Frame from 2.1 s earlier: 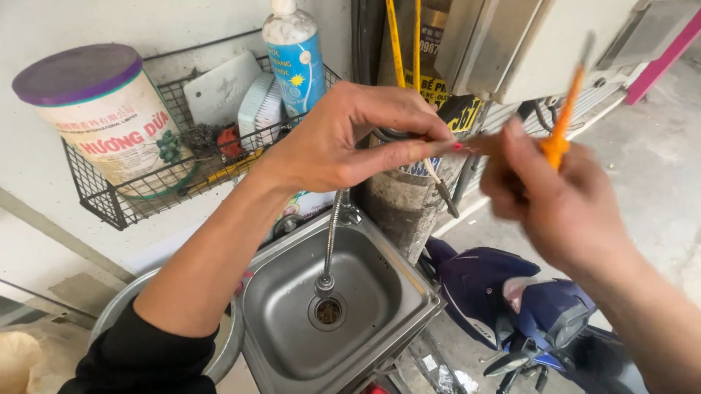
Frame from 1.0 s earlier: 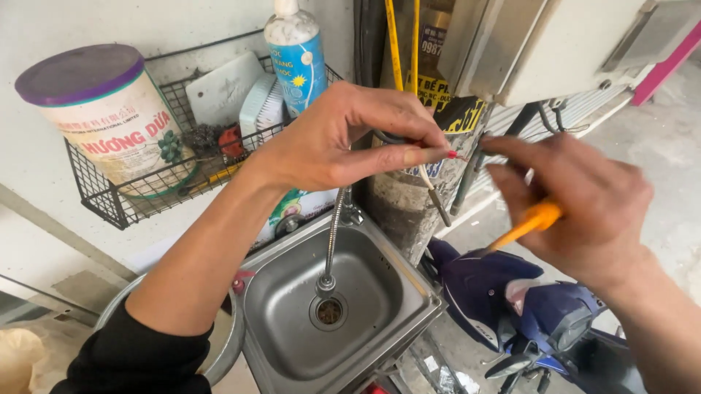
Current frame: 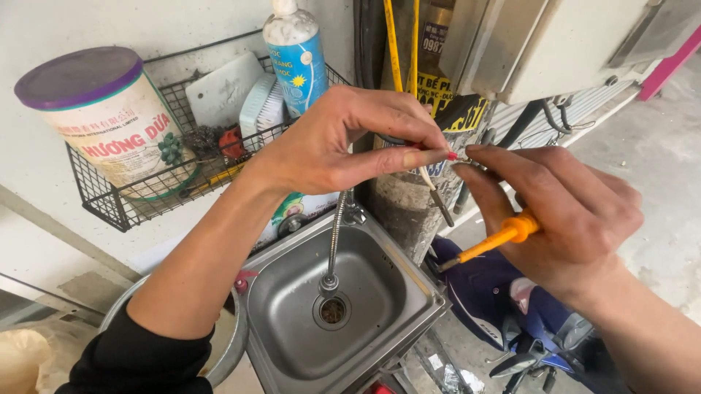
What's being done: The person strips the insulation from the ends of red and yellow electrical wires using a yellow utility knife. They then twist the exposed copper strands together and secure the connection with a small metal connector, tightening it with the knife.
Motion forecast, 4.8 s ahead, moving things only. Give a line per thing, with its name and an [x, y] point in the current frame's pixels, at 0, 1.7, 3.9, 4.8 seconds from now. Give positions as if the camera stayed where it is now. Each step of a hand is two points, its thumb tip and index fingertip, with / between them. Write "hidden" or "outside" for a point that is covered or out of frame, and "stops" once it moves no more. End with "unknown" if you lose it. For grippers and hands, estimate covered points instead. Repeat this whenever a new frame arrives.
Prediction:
orange tester screwdriver: [513, 230] [521, 216] [363, 274] [309, 343]
small metal connector pin: hidden hidden outside [280, 378]
left hand: [426, 162]/[450, 149] [429, 168]/[450, 157] outside [279, 391]/[277, 384]
right hand: [454, 165]/[477, 154] [457, 169]/[471, 169] [328, 267]/[324, 269] [285, 376]/[283, 364]

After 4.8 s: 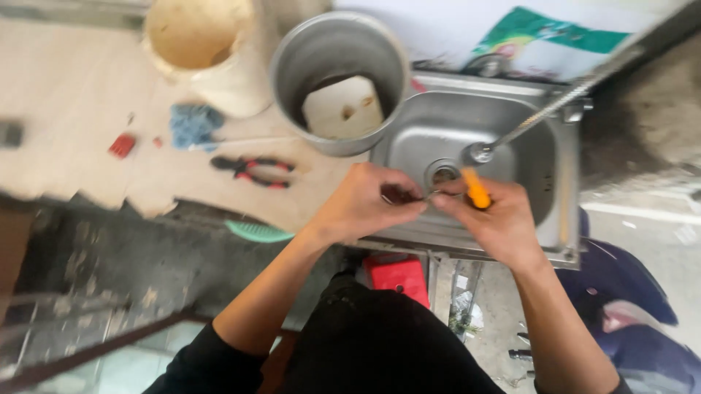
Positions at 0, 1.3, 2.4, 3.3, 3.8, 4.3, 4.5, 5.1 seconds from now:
orange tester screwdriver: [476, 190] [677, 201] [663, 186] [645, 186] [647, 184] [683, 182] [683, 180] outside
small metal connector pin: [427, 197] [577, 175] [575, 187] [576, 197] [578, 202] [572, 173] [576, 166] outside
left hand: [423, 206]/[420, 198] [569, 158]/[564, 161] [565, 166]/[570, 175] [585, 179]/[583, 173] [583, 182]/[583, 181] [549, 164]/[560, 165] [551, 154]/[566, 152] outside
right hand: [432, 199]/[437, 188] [634, 174]/[593, 185] [596, 191]/[588, 210] [582, 195]/[581, 221] [580, 195]/[588, 218] [618, 188]/[598, 182] [618, 175]/[602, 177] outside

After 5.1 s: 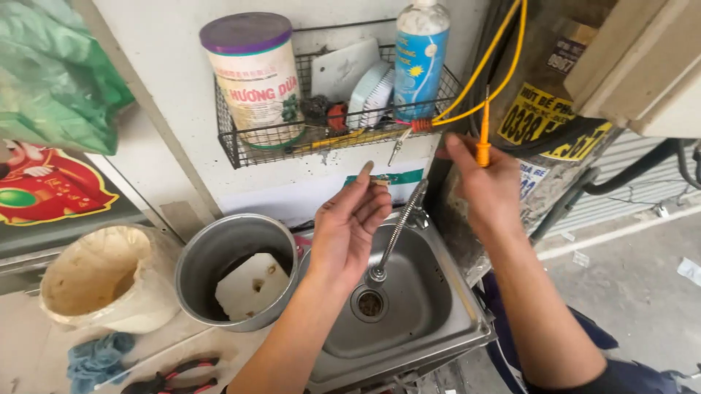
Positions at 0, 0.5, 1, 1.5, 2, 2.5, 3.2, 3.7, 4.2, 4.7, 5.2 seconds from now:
orange tester screwdriver: [484, 142] [489, 136] [535, 154] [530, 153] [533, 149] [540, 144] [538, 151] [543, 153] [552, 154] [578, 165] [558, 223]
cable with red and white wire ends: [436, 124] [446, 136] [482, 142] [481, 143] [487, 146] [496, 152] [498, 155] [504, 153] [528, 152] [540, 160] [545, 162]
small metal connector pin: [379, 182] [377, 150] [423, 146] [427, 146] [436, 146] [451, 151] [458, 172] [452, 172] [487, 165] [490, 179] [508, 180]
left hand: [365, 178]/[375, 179] [361, 145]/[371, 148] [403, 138]/[413, 138] [410, 137]/[418, 138] [419, 144]/[426, 140] [433, 149]/[435, 143] [457, 175]/[468, 187] [457, 161]/[461, 182] [486, 155]/[497, 182] [508, 164]/[519, 182] [517, 168]/[529, 186]
right hand: [445, 137]/[442, 141] [431, 142]/[449, 128] [467, 144]/[487, 142] [466, 146]/[488, 149] [473, 149]/[490, 135] [467, 153]/[497, 139] [473, 167]/[495, 143] [475, 167]/[504, 144] [508, 155]/[508, 142] [532, 173]/[520, 133] [558, 229]/[557, 218]

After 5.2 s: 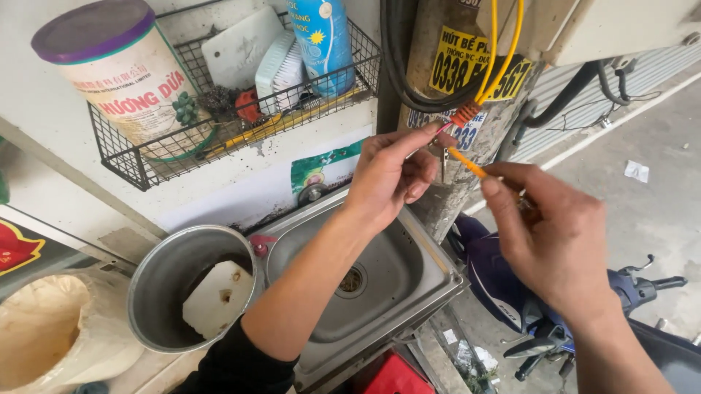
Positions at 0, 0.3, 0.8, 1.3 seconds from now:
right hand: [486, 186]/[485, 173] [479, 190]/[487, 172] [478, 182]/[483, 168] [468, 191]/[483, 168]

